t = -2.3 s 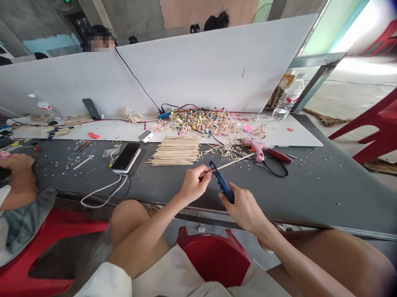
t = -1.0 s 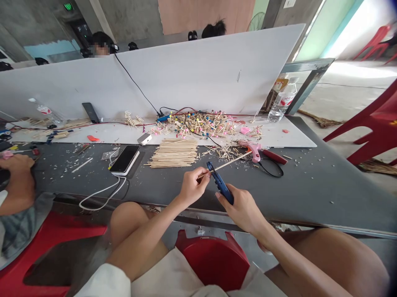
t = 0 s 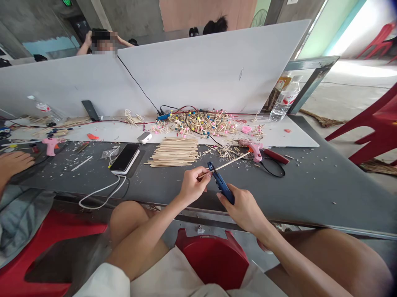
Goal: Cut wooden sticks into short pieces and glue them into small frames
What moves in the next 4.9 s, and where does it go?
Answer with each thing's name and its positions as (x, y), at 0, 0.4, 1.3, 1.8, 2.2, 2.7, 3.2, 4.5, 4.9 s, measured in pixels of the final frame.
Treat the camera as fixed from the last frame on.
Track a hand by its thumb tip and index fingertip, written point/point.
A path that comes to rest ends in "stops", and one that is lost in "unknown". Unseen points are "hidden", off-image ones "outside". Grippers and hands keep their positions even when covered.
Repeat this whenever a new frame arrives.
blue hand cutter: (223, 185) (221, 185) (221, 183) (223, 184) (222, 184) (221, 184) (220, 184) (237, 172) (240, 170)
left hand: (212, 173)/(211, 179) (213, 173)/(212, 179) (210, 170)/(210, 181) (210, 172)/(211, 176) (211, 172)/(210, 177) (210, 172)/(210, 178) (211, 171)/(209, 178) (204, 167)/(205, 169) (202, 172)/(207, 174)
right hand: (221, 194)/(227, 200) (221, 195)/(225, 198) (220, 194)/(225, 197) (221, 195)/(227, 200) (220, 195)/(225, 199) (220, 194)/(226, 200) (220, 195)/(224, 198) (232, 180)/(236, 186) (235, 178)/(238, 184)

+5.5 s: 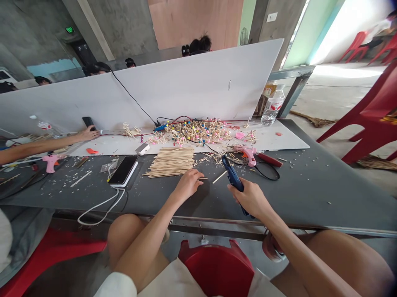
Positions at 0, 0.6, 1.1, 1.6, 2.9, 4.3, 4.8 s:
blue hand cutter: (234, 177) (232, 179) (232, 180) (233, 179) (229, 182) (254, 170) (262, 170)
long wooden stick: (220, 177) (220, 177) (220, 177) (220, 177) (215, 184) (229, 187) (232, 187)
short wooden stick piece: (203, 178) hidden hidden hidden (194, 179) stops
left hand: (201, 181)/(205, 179) (196, 182)/(209, 178) (196, 183)/(203, 179) (200, 180)/(203, 179) (210, 188)/(209, 188) (217, 197)/(217, 203) (197, 183)/(195, 183)
right hand: (231, 185)/(234, 191) (229, 187)/(232, 193) (228, 187)/(233, 192) (230, 187)/(234, 193) (225, 190)/(228, 194) (235, 176)/(240, 175) (239, 175)/(245, 175)

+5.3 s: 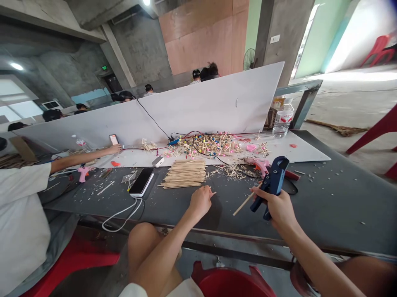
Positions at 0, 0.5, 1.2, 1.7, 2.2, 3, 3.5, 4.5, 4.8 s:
blue hand cutter: (274, 181) (266, 183) (268, 182) (269, 182) (268, 182) (265, 183) (264, 185) (254, 184) (250, 187)
long wooden stick: (247, 200) (242, 199) (240, 198) (241, 199) (242, 197) (240, 198) (241, 198) (224, 187) (223, 186)
short wooden stick piece: (213, 194) (230, 205) (231, 206) (235, 212) (231, 203) (233, 204) (233, 205) (221, 192) (219, 191)
left hand: (209, 194)/(210, 195) (236, 206)/(232, 213) (234, 203)/(230, 211) (236, 211)/(233, 216) (235, 206)/(231, 212) (235, 208)/(231, 214) (235, 209)/(232, 214) (225, 193)/(222, 199) (222, 193)/(221, 198)
right hand: (251, 186)/(259, 186) (246, 189)/(251, 188) (247, 186)/(252, 186) (248, 186)/(253, 186) (247, 186)/(253, 186) (245, 187)/(250, 187) (245, 188)/(250, 187) (246, 191)/(250, 195) (244, 195)/(249, 200)

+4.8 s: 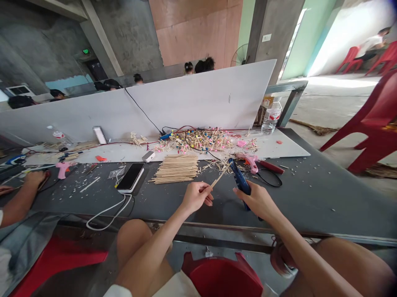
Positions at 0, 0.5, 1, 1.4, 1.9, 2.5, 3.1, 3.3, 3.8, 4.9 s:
blue hand cutter: (241, 181) (230, 195) (227, 198) (226, 199) (224, 199) (227, 195) (222, 195) stops
short wooden stick piece: (212, 186) (212, 189) (210, 192) (210, 192) (209, 193) (206, 188) stops
left hand: (215, 187)/(213, 192) (213, 190)/(213, 198) (212, 192)/(210, 201) (210, 194)/(210, 202) (209, 194)/(208, 201) (202, 187)/(203, 187) (210, 187)/(213, 190) (210, 187)/(211, 191) (211, 186)/(210, 195) (212, 187)/(211, 192)
right hand: (236, 188)/(240, 193) (229, 205)/(231, 207) (226, 208)/(233, 213) (225, 210)/(232, 213) (226, 210)/(231, 212) (228, 204)/(233, 209) (223, 207)/(227, 210) stops

